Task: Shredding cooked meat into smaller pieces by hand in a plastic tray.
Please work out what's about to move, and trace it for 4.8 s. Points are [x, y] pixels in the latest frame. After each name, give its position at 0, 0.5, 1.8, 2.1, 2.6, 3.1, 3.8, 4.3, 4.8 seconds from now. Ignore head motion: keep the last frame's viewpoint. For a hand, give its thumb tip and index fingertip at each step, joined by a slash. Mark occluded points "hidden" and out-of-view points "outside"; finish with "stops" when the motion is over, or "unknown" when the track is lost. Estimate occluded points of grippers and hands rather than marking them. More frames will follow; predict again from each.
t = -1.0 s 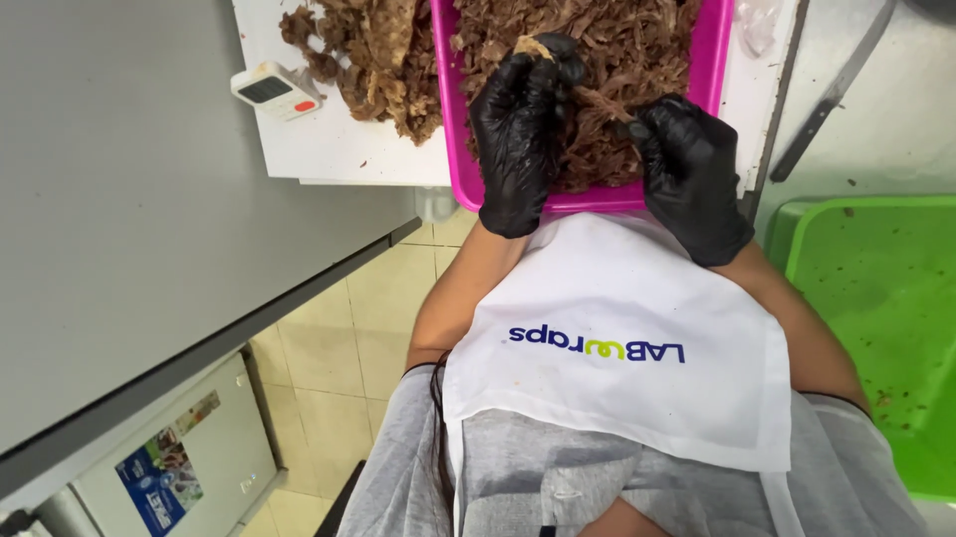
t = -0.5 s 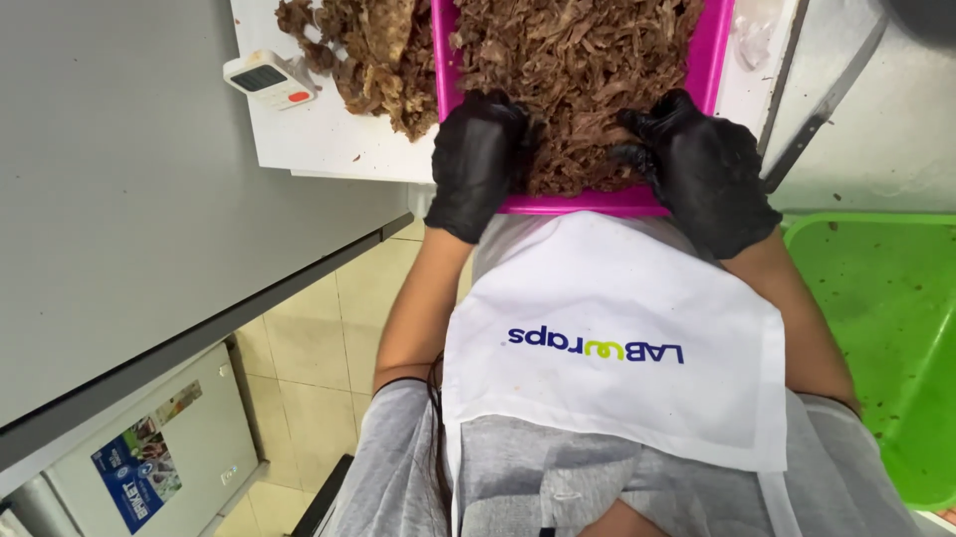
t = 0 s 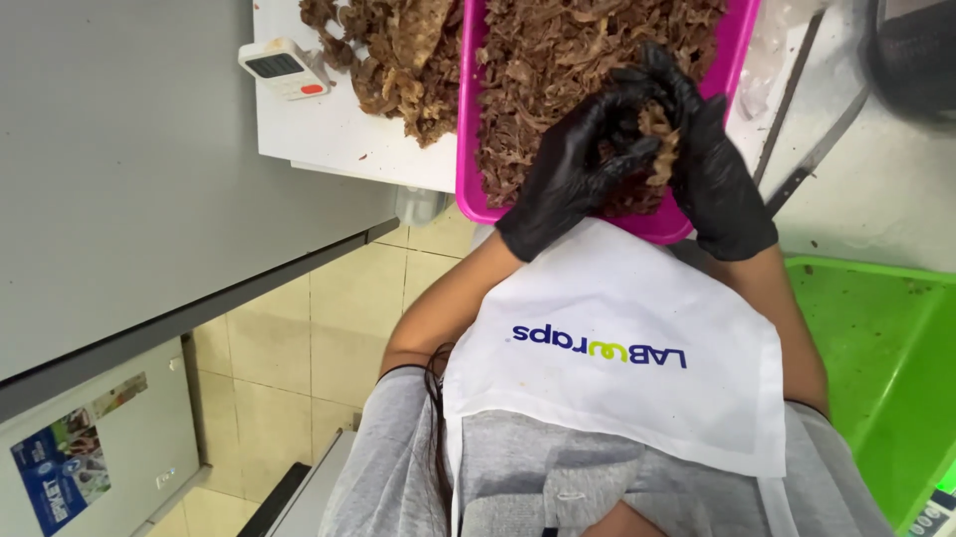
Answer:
light brown chunk of cooked meat: [659, 139] [639, 136] [637, 133] [657, 165] [693, 152] [645, 102] [649, 126] [753, 92] [688, 100]
long thin strand of meat: hidden hidden hidden [581, 72] [605, 64] hidden hidden hidden hidden
left hand: [646, 155]/[643, 102] [606, 156]/[616, 98] [595, 98]/[590, 76] [526, 45]/[524, 27] [569, 82]/[571, 69] [613, 128]/[623, 92] [623, 137]/[627, 107] [583, 123]/[580, 113] [625, 135]/[616, 115]
right hand: [724, 94]/[649, 67] [665, 117]/[654, 113] [649, 158]/[649, 105] [661, 186]/[657, 123] [726, 130]/[680, 115] [684, 108]/[679, 63] [655, 120]/[653, 119] [741, 93]/[746, 95] [712, 100]/[702, 83]

